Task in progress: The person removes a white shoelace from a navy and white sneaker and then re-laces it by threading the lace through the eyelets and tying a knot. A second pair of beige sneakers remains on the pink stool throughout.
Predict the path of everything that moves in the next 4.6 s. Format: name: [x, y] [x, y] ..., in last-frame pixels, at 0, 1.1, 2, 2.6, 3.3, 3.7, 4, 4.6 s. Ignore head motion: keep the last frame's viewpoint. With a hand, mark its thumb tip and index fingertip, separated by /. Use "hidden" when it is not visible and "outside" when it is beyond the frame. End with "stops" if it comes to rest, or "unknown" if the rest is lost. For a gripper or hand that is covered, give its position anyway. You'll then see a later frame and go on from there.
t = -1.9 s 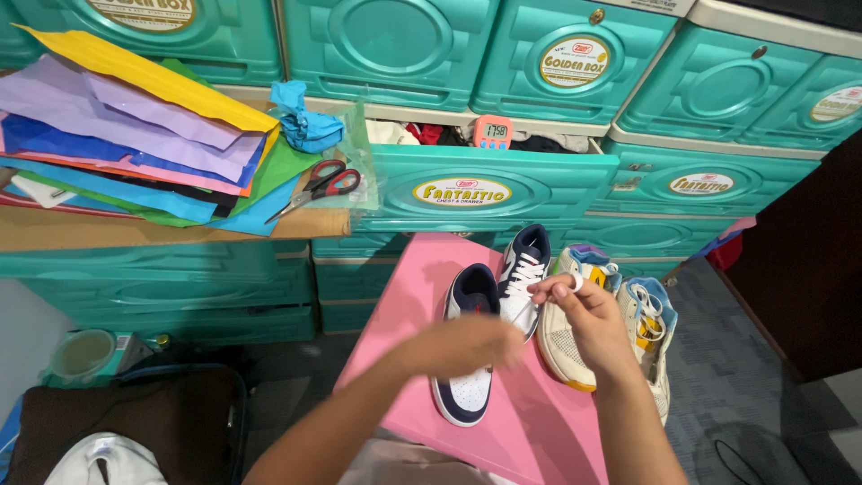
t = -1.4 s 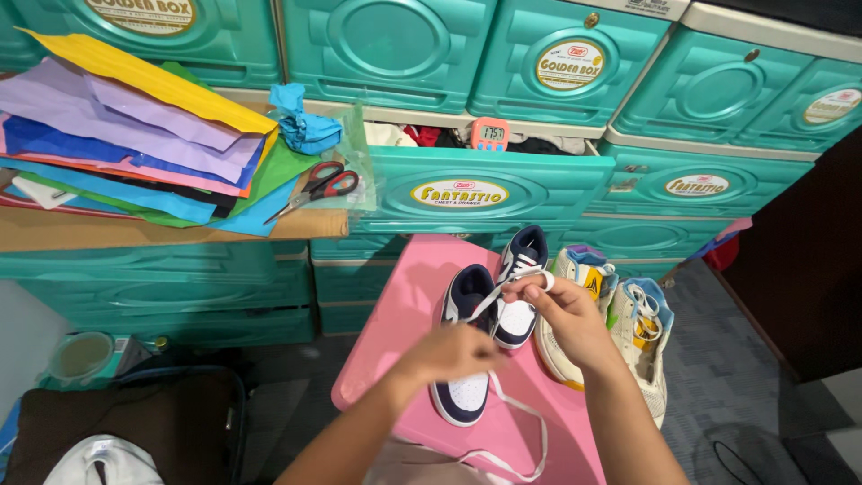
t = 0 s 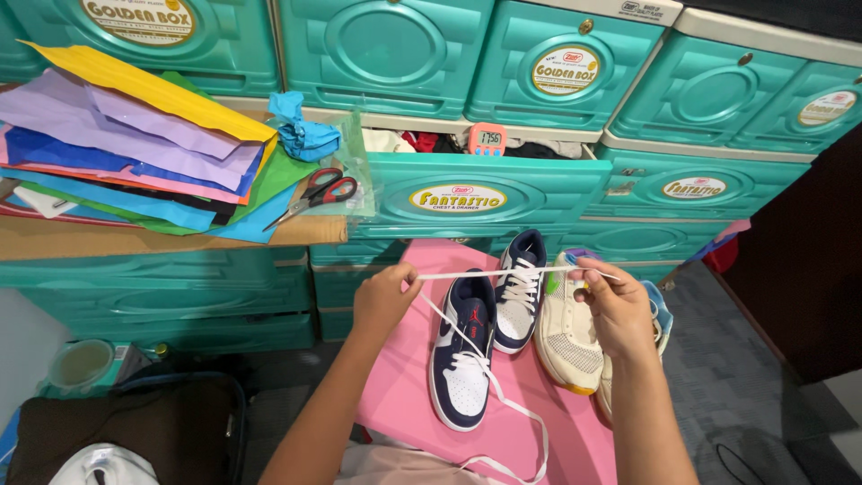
white shoelace: [482, 273] [498, 368] [464, 347] [462, 355] [461, 356] [465, 357] [465, 355] [472, 364]
left hand: [421, 280]/[411, 282] [468, 334]/[476, 324] [445, 344]/[437, 346] [441, 345]/[438, 348] [439, 349]/[437, 349] [445, 352]/[443, 347] [451, 351]/[448, 346] [454, 364]/[463, 329]
right hand: [590, 270]/[581, 258] [523, 299]/[516, 292] [464, 335]/[462, 328] [467, 354]/[464, 340] [465, 356]/[462, 345] [463, 356]/[461, 344] [464, 357]/[461, 345] [469, 351]/[466, 339]

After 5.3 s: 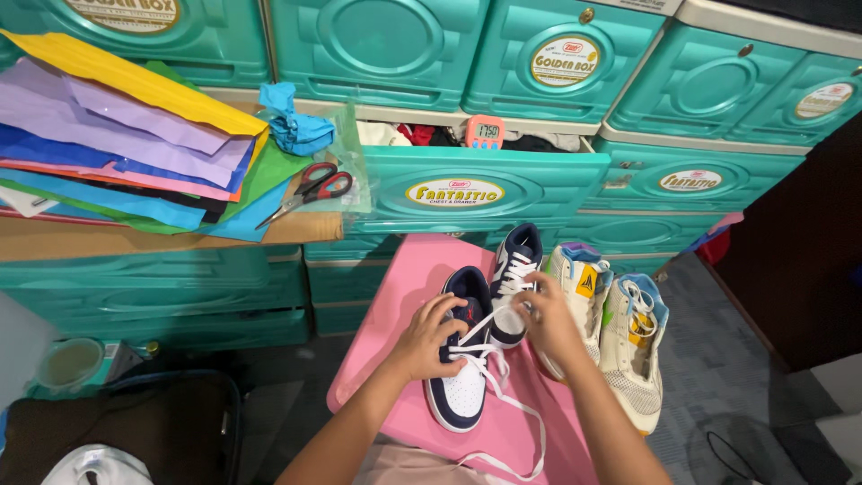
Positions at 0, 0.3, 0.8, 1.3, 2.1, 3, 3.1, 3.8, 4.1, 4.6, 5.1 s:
left hand: [461, 363]/[461, 335] [460, 357]/[461, 340] [452, 350]/[453, 348] [451, 335]/[461, 333] [443, 347]/[446, 333] [443, 350]/[437, 348] [438, 358]/[434, 350] [447, 347]/[438, 343] [447, 344]/[438, 337] [447, 356]/[440, 350] [447, 363]/[444, 355]
right hand: [516, 312]/[516, 305] [583, 298]/[587, 291] [592, 304]/[591, 302] [589, 306]/[589, 304] [528, 330]/[525, 328] [477, 394]/[481, 385] [476, 400]/[482, 398] [494, 345]/[497, 344] [531, 319]/[527, 319] [510, 327]/[512, 318] [485, 337]/[488, 346]

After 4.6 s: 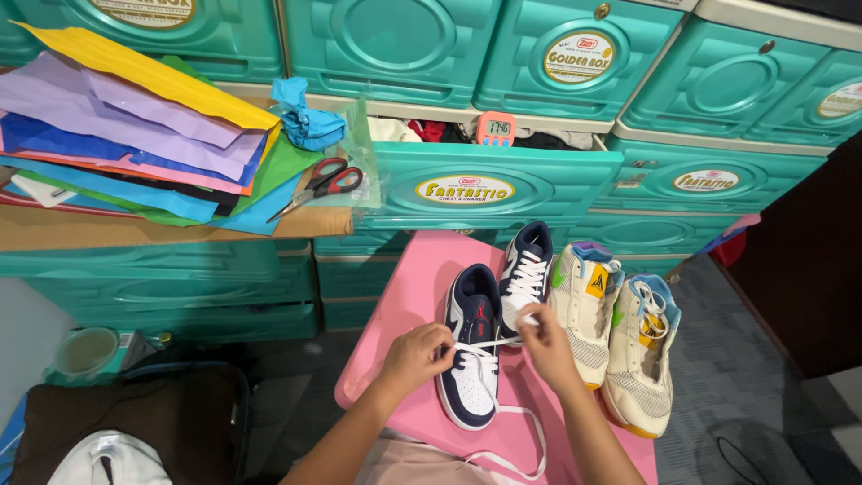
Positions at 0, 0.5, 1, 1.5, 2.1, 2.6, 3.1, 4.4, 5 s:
left hand: [453, 351]/[447, 345] [454, 358]/[451, 351] [463, 361]/[469, 346] [470, 344]/[469, 345] [470, 339]/[469, 344] [468, 336]/[467, 341] [474, 341]/[471, 340] [477, 343]/[459, 293] [494, 383]/[482, 310]
right hand: [517, 324]/[519, 315] [492, 334]/[495, 343] [533, 326]/[527, 328] [544, 327]/[538, 330] [551, 326]/[544, 329] [551, 322]/[541, 320] [555, 315]/[543, 311] [504, 360]/[509, 365] [497, 339]/[503, 349]

